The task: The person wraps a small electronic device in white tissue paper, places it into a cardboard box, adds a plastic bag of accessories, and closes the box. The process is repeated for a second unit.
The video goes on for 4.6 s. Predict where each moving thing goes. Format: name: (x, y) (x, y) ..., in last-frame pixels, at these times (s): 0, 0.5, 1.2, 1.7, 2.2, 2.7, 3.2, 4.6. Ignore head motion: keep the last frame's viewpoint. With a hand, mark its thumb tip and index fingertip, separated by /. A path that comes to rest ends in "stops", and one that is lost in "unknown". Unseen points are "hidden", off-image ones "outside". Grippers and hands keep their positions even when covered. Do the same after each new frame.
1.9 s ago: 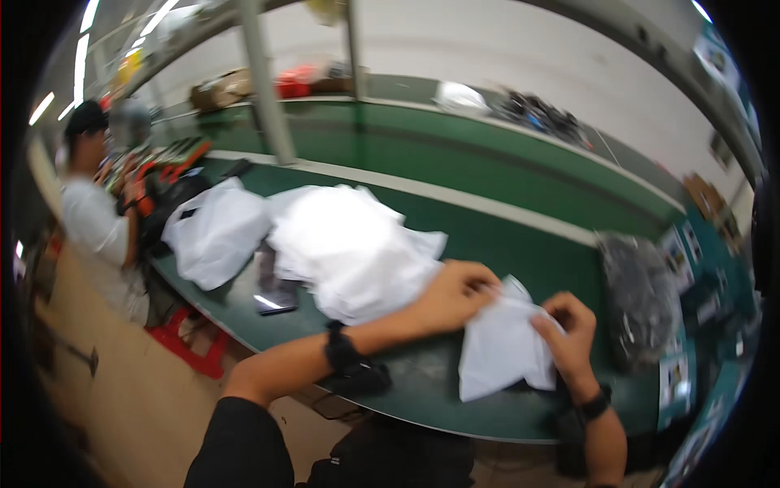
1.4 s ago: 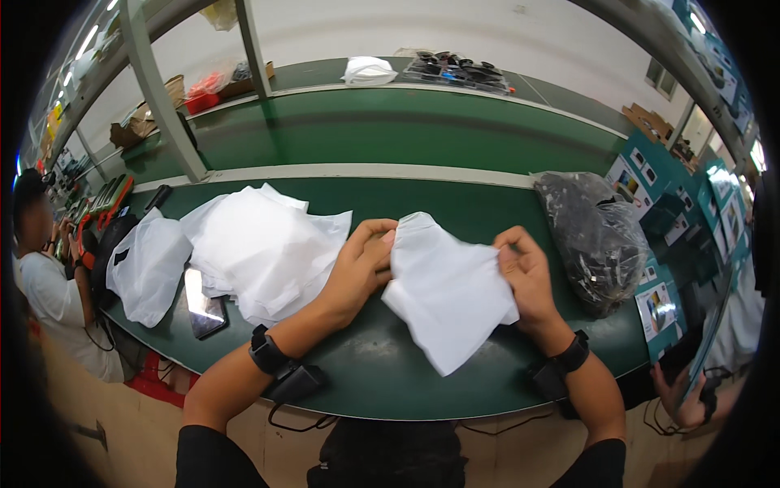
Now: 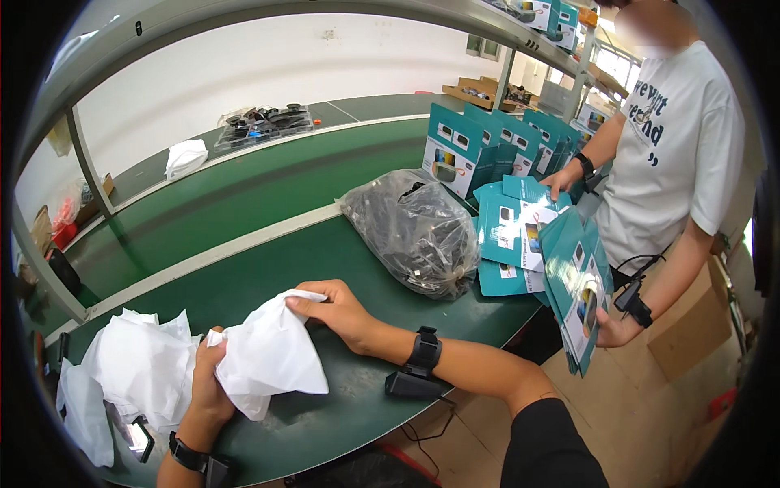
white tissue wrapping bag: (271, 354) (328, 339) (337, 379) (325, 379) (312, 378) (325, 357) (349, 424) (255, 315)
black and orange speaker: (49, 298) (49, 298) (49, 298) (82, 260) (97, 249) (227, 294) (221, 344) (221, 344)
left hand: (225, 342)/(224, 341) (238, 336)/(253, 344) (97, 225)/(96, 228) (83, 248)/(60, 227) (113, 242)/(99, 210) (258, 325)/(243, 253) (288, 388)/(246, 301) (181, 282)/(198, 282)
right hand: (289, 304)/(283, 308) (325, 274)/(317, 280) (308, 322)/(323, 332) (320, 335)/(340, 346) (305, 341)/(308, 338) (316, 279)/(320, 284) (315, 353)/(303, 342) (273, 235)/(271, 244)

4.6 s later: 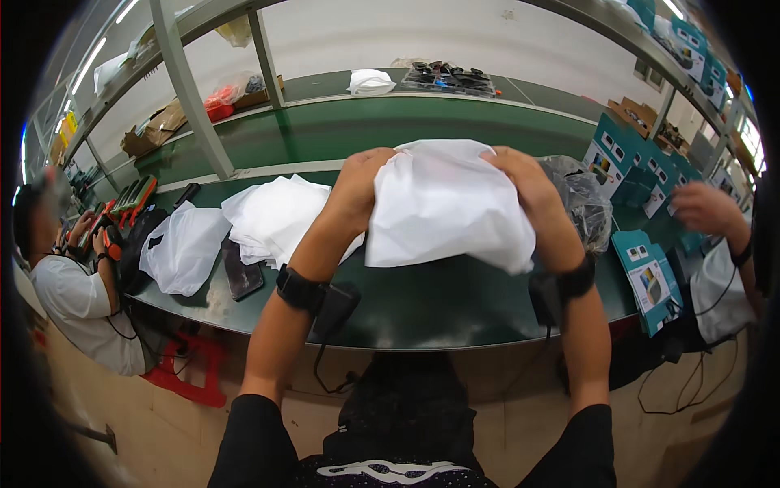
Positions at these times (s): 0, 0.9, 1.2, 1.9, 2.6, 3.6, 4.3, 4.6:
white tissue wrapping bag: (447, 205) (472, 210) (462, 218) (444, 212) (530, 248) (571, 298) (467, 222) (464, 235)
black and orange speaker: (445, 198) (445, 198) (445, 198) (445, 252) (566, 259) (607, 281) (506, 203) (471, 210)
teal and white cardboard box: (609, 159) (609, 159) (609, 159) (609, 159) (609, 159) (628, 155) (536, 209) (463, 246)
left hand: (400, 159)/(408, 167) (438, 173)/(435, 172) (413, 229)/(418, 219) (435, 212)/(446, 226) (536, 269)/(512, 236) (608, 131)/(592, 136) (434, 223)/(435, 186) (419, 212)/(430, 174)
right hand: (487, 156)/(480, 162) (507, 176)/(506, 191) (482, 232)/(483, 230) (474, 236)/(477, 236) (528, 280)/(504, 263) (567, 337)/(559, 300) (517, 256)/(510, 171) (503, 261)/(491, 202)

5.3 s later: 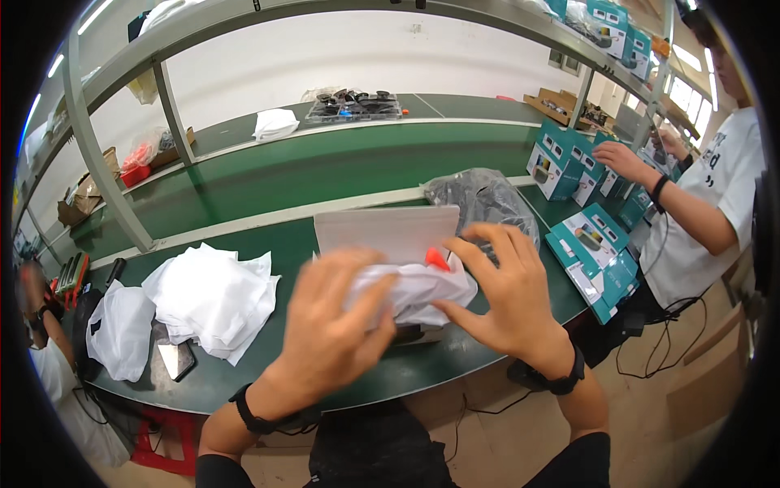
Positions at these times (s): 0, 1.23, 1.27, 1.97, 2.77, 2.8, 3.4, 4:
white tissue wrapping bag: (414, 290) (366, 291) (363, 289) (435, 297) (357, 290) stops
black and orange speaker: (417, 290) (410, 293) (407, 291) (413, 294) (398, 297) (398, 297) (387, 293) (388, 293)
small black coiled cable: hidden hidden hidden hidden (498, 185) (496, 196) (432, 273) hidden
left hand: (380, 311)/(392, 276) (449, 305)/(454, 270) (451, 303)/(455, 268) (422, 296)/(423, 288) (429, 301)/(440, 287) (427, 303)/(439, 289) (419, 314)/(429, 294) (420, 313)/(427, 299)
right hand: (446, 299)/(453, 246) (485, 209)/(481, 205) (484, 208)/(483, 203) (487, 212)/(486, 202) (502, 178)/(514, 178) (498, 185)/(510, 184) (451, 286)/(445, 268) (460, 296)/(447, 280)

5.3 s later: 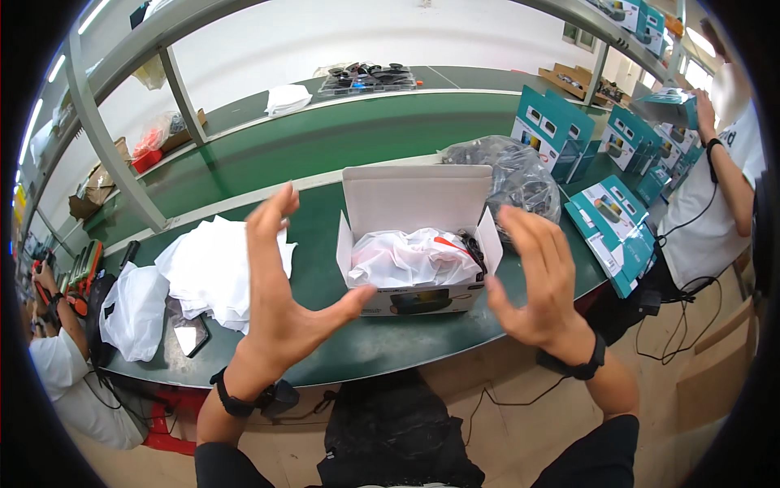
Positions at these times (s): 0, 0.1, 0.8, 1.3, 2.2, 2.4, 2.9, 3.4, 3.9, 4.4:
white tissue wrapping bag: (408, 259) (408, 259) (397, 124) (407, 150) (423, 104) (423, 104) (423, 104) (423, 104) (423, 104) hidden
black and orange speaker: (414, 261) (414, 261) (400, 127) (412, 150) (423, 106) (423, 106) (423, 106) (423, 106) hidden hidden
teal and white cardboard box: (417, 250) (417, 250) (396, 126) (412, 139) (422, 107) (421, 114) stops
left hand: (358, 284)/(292, 188) (370, 314)/(322, 220) (395, 162)/(350, 132) (399, 188)/(362, 147) (388, 148)/(372, 152) (380, 165)/(367, 151) (388, 283)/(400, 259) (372, 258)/(374, 254) (376, 268)/(378, 259) (387, 268)/(382, 262)
right hand: (497, 274)/(508, 216) (466, 293)/(487, 233) (445, 262)/(437, 250) (437, 169)/(430, 132) (414, 227)/(406, 227) (410, 221)/(401, 222) (416, 222)/(412, 221) (426, 220)/(423, 223) (426, 222)/(424, 217) (433, 221)/(434, 217)

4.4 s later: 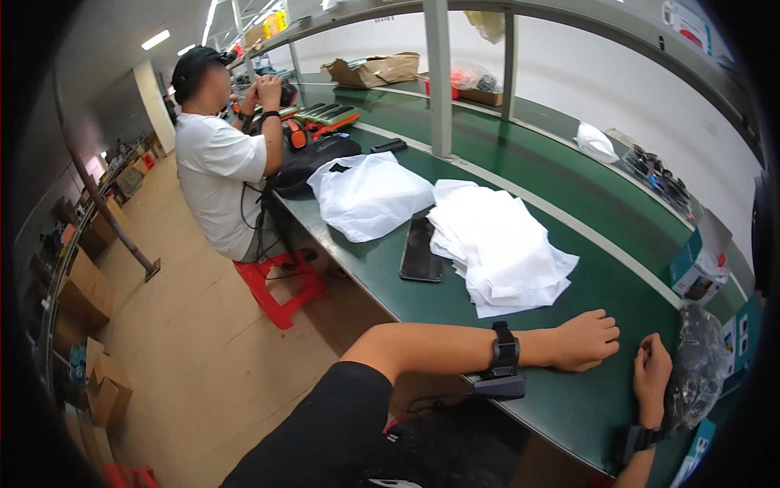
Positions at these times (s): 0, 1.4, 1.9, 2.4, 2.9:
left hand: (598, 357)/(602, 350) (614, 368)/(609, 377) (610, 374)/(604, 382) (609, 376)/(604, 384) (600, 355)/(614, 358)
right hand: (645, 351)/(649, 348) (636, 354)/(636, 359) (635, 354)/(635, 359) (638, 354)/(636, 356) (647, 365)/(647, 355)

